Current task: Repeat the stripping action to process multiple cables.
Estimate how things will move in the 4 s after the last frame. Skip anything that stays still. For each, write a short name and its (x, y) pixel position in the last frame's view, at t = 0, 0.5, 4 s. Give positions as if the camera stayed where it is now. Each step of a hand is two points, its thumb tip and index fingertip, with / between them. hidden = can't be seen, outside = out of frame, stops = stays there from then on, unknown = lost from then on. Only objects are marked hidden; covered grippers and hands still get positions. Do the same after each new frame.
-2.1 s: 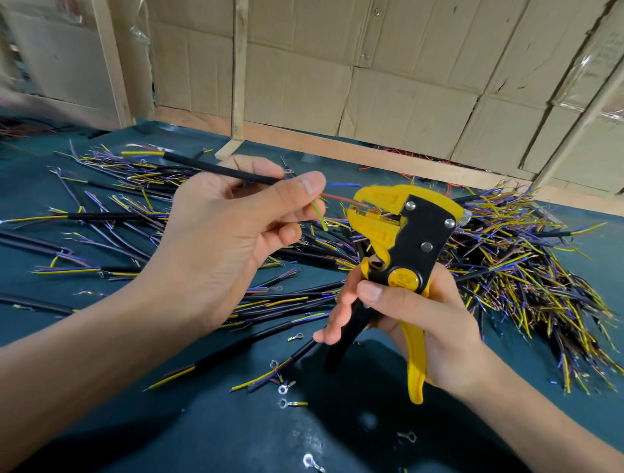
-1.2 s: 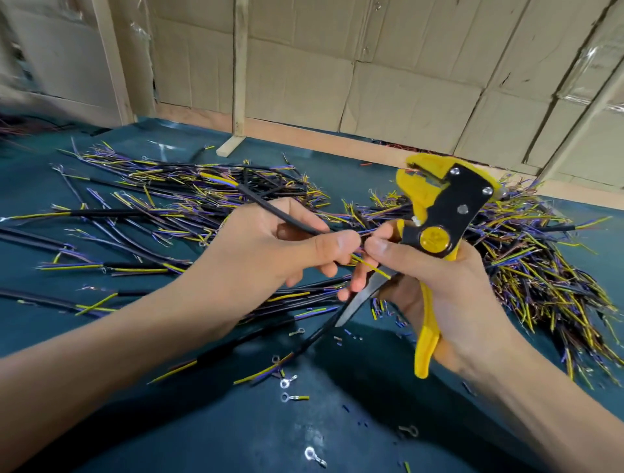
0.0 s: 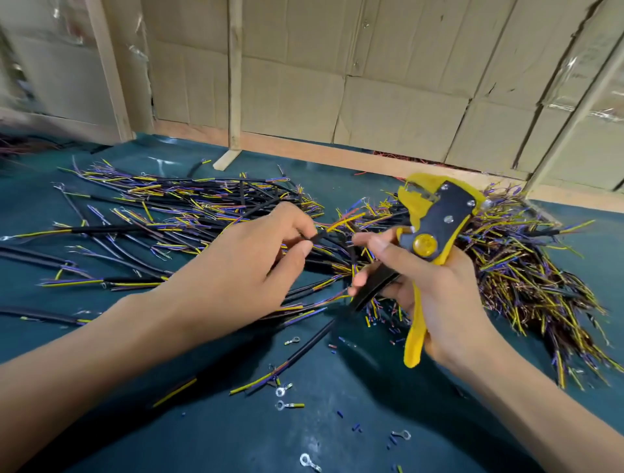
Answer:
yellow and black wire stripper: (425, 244) (427, 246) (406, 256)
black three-wire cable: (302, 244) (307, 266) (270, 253)
left hand: (309, 250)/(314, 241) (333, 268)/(340, 260) (308, 214)/(308, 234)
right hand: (373, 248)/(378, 250) (365, 248)/(373, 244) (349, 279)/(380, 305)

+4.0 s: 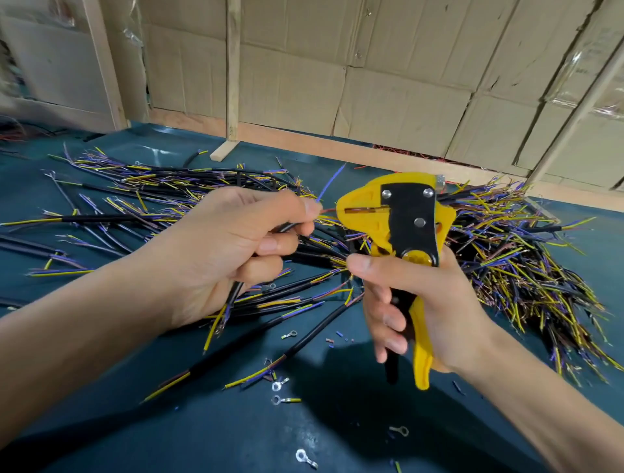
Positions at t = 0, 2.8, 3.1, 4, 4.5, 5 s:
yellow and black wire stripper: (409, 249) hidden (495, 206) (423, 248) (420, 250) (397, 272)
black three-wire cable: (232, 347) (245, 329) (260, 305) (282, 271) (280, 262) (269, 240)
left hand: (308, 204)/(308, 225) (293, 316)/(271, 306) (310, 275)/(295, 283) (329, 236)/(332, 255) (325, 226)/(332, 230) (305, 192)/(312, 192)

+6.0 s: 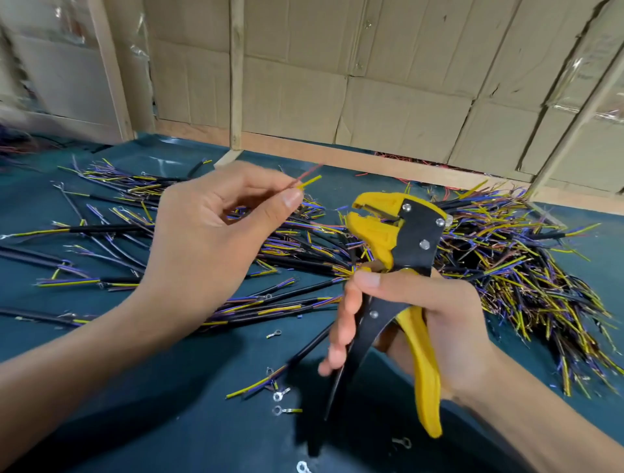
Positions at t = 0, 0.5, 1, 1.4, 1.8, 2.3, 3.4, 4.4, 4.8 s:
yellow and black wire stripper: (402, 268) (405, 262) (408, 256) (418, 251) (541, 225) (500, 229) (414, 254) (393, 288) (396, 290)
black three-wire cable: (244, 210) (252, 225) (260, 240) (289, 269) (443, 209) hidden hidden hidden hidden
black three-wire cable: hidden hidden hidden hidden (275, 305) (273, 291) (288, 268) (273, 230) (276, 235)

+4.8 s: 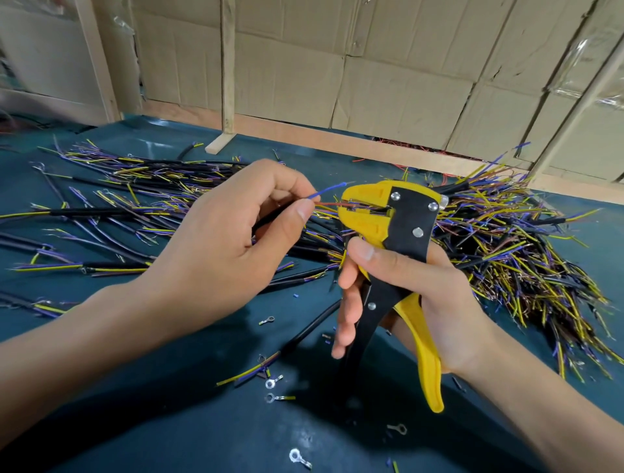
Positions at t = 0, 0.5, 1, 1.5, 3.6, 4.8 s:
yellow and black wire stripper: (395, 273) (402, 252) (396, 258) (396, 264) (461, 231) (419, 246)
black three-wire cable: (268, 216) (268, 219) (259, 217) (255, 216) hidden hidden
black three-wire cable: hidden hidden hidden hidden (262, 212) (276, 276)
left hand: (306, 204)/(314, 200) (308, 207)/(313, 203) (286, 192)/(308, 180) (295, 188)/(315, 175) (289, 196)/(316, 181) (330, 227)/(339, 223)
right hand: (342, 254)/(336, 287) (342, 274)/(373, 299) (340, 281)/(339, 294) (340, 287)/(339, 299) (415, 213)/(392, 217) (355, 239)/(356, 249)

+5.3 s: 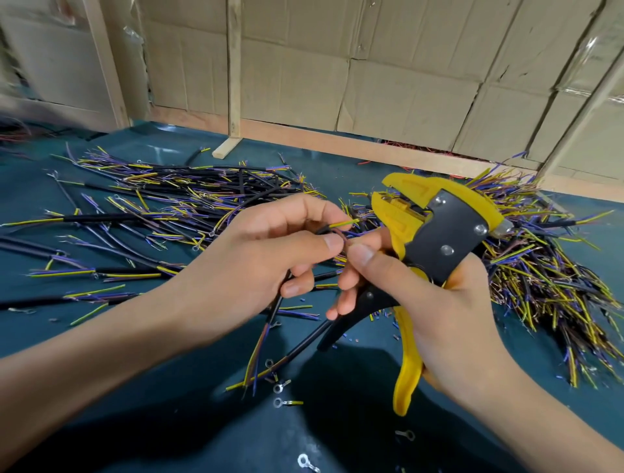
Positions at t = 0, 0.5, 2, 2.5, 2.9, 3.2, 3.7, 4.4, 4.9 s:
yellow and black wire stripper: (419, 259) (412, 267) (387, 247) (381, 251) (381, 251) (387, 239) (382, 241) (373, 249) (365, 254)
black three-wire cable: (283, 288) (284, 296) hidden hidden hidden (269, 268) (260, 256) (265, 249) (261, 252)
left hand: (336, 247)/(354, 238) (333, 232)/(337, 227) unknown

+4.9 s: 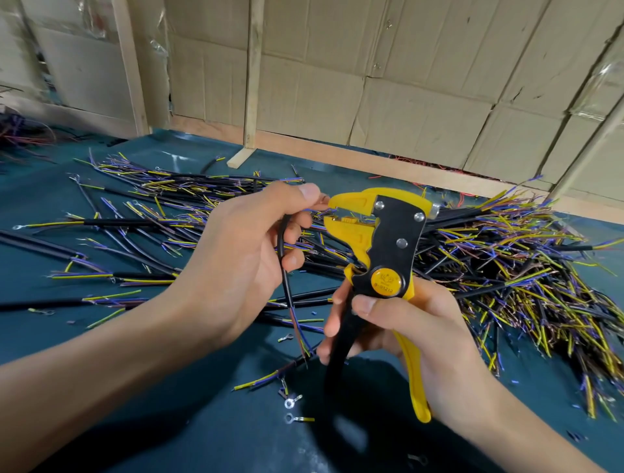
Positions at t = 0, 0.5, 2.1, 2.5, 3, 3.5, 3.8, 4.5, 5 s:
yellow and black wire stripper: (385, 275) (383, 275) (394, 279) (437, 248) (580, 205) (608, 208) (575, 217) (410, 254) (428, 248)
black three-wire cable: (283, 268) (277, 275) (292, 273) (314, 247) (442, 199) (455, 215) hidden hidden hidden
black cable with ring terminal: hidden hidden hidden hidden hidden (297, 296) (278, 262) (301, 192) (271, 236)
left hand: (311, 193)/(327, 208) (301, 206)/(316, 211) (304, 209)/(295, 182) (339, 250)/(353, 223) (313, 271)/(316, 273) (305, 299)/(306, 291) (301, 258)/(301, 255) (306, 194)/(317, 191) (287, 250)/(289, 236)
right hand: (357, 301)/(338, 302) (353, 302)/(333, 306) (371, 329)/(346, 333) (376, 260)/(354, 243) (511, 195)/(514, 199) outside (534, 222)/(547, 218) (367, 282)/(347, 253) (381, 252)/(366, 244)

